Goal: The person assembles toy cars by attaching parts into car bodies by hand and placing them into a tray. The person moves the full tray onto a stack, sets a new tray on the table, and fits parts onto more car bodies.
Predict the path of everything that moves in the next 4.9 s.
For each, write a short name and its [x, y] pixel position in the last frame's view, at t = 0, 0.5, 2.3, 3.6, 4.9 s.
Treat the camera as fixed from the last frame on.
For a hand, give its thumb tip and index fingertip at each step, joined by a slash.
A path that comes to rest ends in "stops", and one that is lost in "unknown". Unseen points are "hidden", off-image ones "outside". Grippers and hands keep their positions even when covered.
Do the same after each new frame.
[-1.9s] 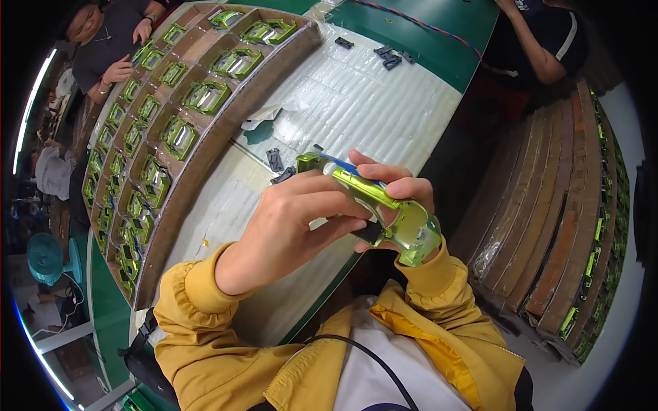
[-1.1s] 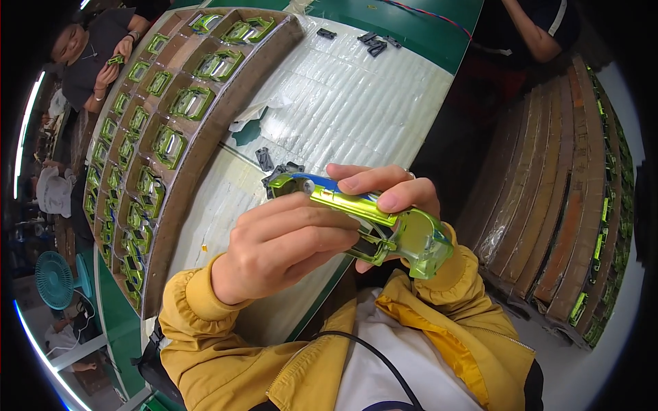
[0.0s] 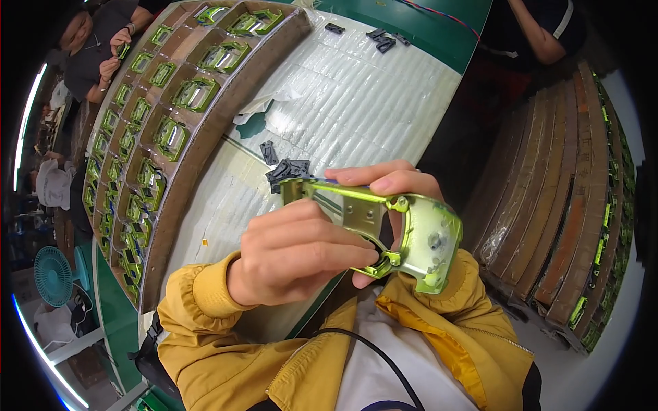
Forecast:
green toy car body: [372, 226] [367, 223] [407, 151] [377, 175] [312, 212]
small black plastic door panel: [375, 34] [375, 34] [376, 44] [363, 165] hidden
left hand: [345, 260]/[368, 253] [335, 246]/[324, 159] [374, 27]/[370, 21] [346, 174]/[339, 165] [338, 200]/[336, 174]
right hand: [351, 282]/[374, 183] [381, 196]/[357, 173] [414, 171]/[415, 128] [363, 209]/[389, 148] [377, 202]/[392, 136]

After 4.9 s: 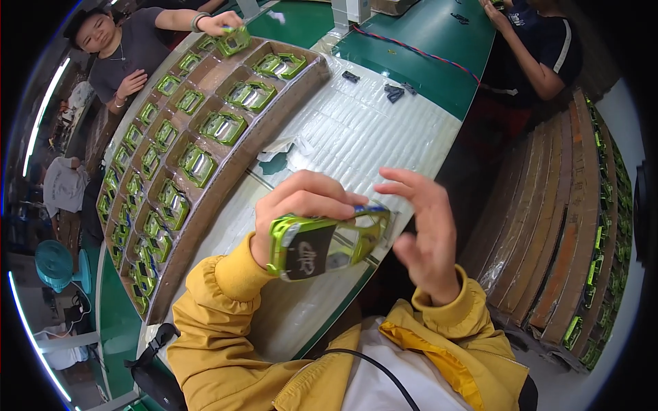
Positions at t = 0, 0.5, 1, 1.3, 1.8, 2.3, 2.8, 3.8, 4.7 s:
green toy car body: [329, 241] [318, 247] [321, 254] [322, 266] [326, 267] [322, 268] [314, 264] [316, 262] [313, 246]
left hand: [351, 233]/[351, 211] [343, 226]/[325, 211] [356, 241]/[343, 223] [356, 251]/[348, 239] [359, 251]/[357, 231] [359, 241]/[355, 228] [348, 242]/[344, 223] [347, 235]/[349, 216] [346, 218]/[347, 195]
right hand: [383, 234]/[396, 181] [385, 258]/[376, 237] [353, 240]/[366, 227] [353, 244]/[376, 244] [354, 246]/[372, 239] [345, 242]/[373, 245] [345, 246]/[373, 236] [347, 225]/[378, 226] [348, 229]/[371, 209]

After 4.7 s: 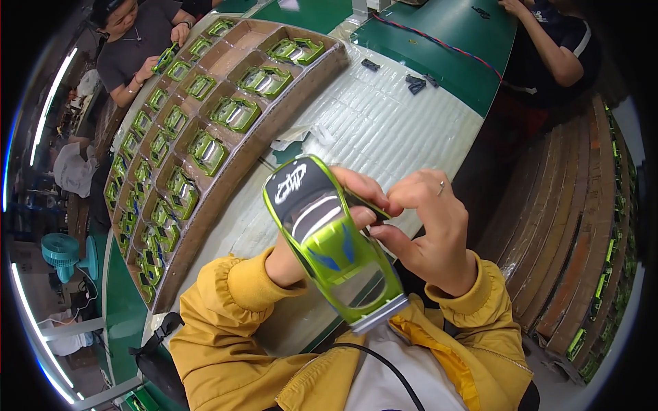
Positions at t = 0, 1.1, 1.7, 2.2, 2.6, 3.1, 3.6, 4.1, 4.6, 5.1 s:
green toy car body: [331, 245] [334, 204] [403, 248] [406, 283] [402, 299] [407, 289] [395, 288] [399, 265] [343, 238] [327, 241]
small black plastic door panel: hidden hidden [397, 277] [377, 300] [371, 313] [372, 303] [365, 299] [372, 285] hidden hidden
left hand: [368, 217]/[369, 192] [348, 187]/[348, 170] [367, 223]/[372, 198] [377, 233]/[381, 211] [383, 254]/[384, 222] [388, 249]/[386, 218] [386, 249]/[385, 220] [381, 233]/[388, 204] [354, 211]/[368, 176] [349, 214]/[338, 196]
right hand: [368, 229]/[394, 208] [372, 245]/[370, 175] [385, 313]/[394, 197] [354, 316]/[413, 234] [349, 333]/[419, 256] [350, 316]/[417, 246] [337, 309]/[392, 232] [345, 303]/[394, 217] [344, 246]/[367, 183] [352, 281]/[392, 199]

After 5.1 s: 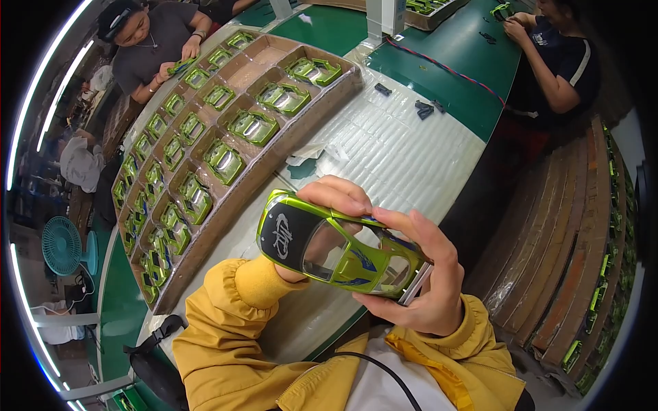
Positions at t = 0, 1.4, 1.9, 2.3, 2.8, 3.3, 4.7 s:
green toy car body: [341, 252] [330, 269] [324, 276] [326, 274] [328, 275] stops
left hand: [361, 228]/[354, 211] [367, 263]/[354, 245] [372, 272]/[364, 247] [372, 261]/[360, 244] [372, 261]/[366, 245] [377, 266]/[380, 244] [378, 259]/[377, 242]
right hand: [361, 290]/[403, 215] [362, 313]/[383, 228] [364, 259]/[378, 241] [372, 257]/[390, 256] [373, 256]/[392, 255] [377, 262]/[394, 247] [389, 251]/[399, 246]

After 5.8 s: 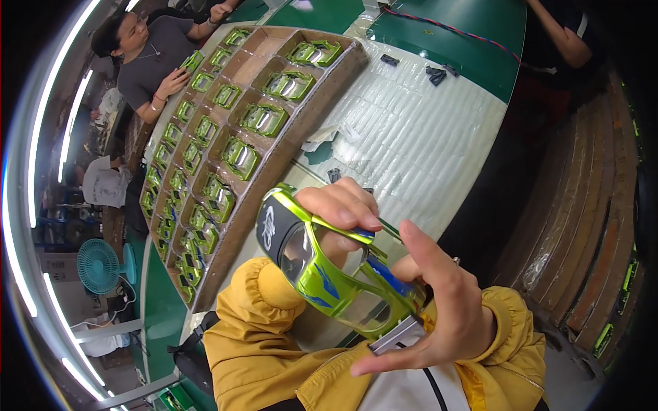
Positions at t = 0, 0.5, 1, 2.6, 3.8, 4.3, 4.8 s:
green toy car body: [334, 267] [320, 276] [321, 283] [412, 279] [402, 305] [399, 293] [397, 295]
left hand: [358, 248]/[343, 221] [312, 234]/[324, 208] [321, 251]/[336, 225] [378, 269]/[380, 222] [396, 264]/[400, 232] [392, 258]/[393, 229] [396, 263]/[397, 214]
right hand: [356, 364]/[404, 229] [334, 357]/[369, 231] [338, 359]/[359, 252] [415, 331]/[432, 240] [372, 330]/[421, 301] [365, 316]/[406, 284] [370, 321]/[408, 297]

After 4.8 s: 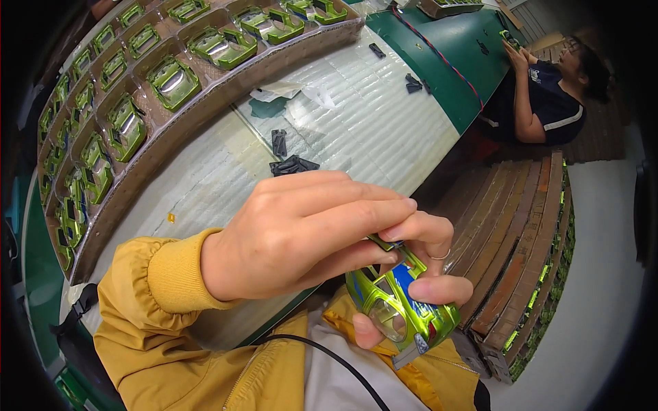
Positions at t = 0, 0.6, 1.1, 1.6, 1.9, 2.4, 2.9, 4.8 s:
green toy car body: [391, 293] [371, 293] [357, 276] [371, 282] [428, 252] [427, 260] [340, 219] [406, 170]
left hand: [379, 256]/[404, 203] [364, 242]/[394, 203] [366, 223]/[382, 196] [370, 229]/[397, 190] [372, 283]/[399, 173] [375, 286]/[406, 206] [294, 256]/[332, 169] [367, 205]/[378, 188]
right hand: [343, 322]/[418, 295] [332, 293]/[359, 293] [323, 276]/[345, 259] [330, 277]/[357, 270] [424, 310]/[490, 238] [455, 324]/[495, 237] [465, 299]/[406, 165] [382, 188]/[375, 134]

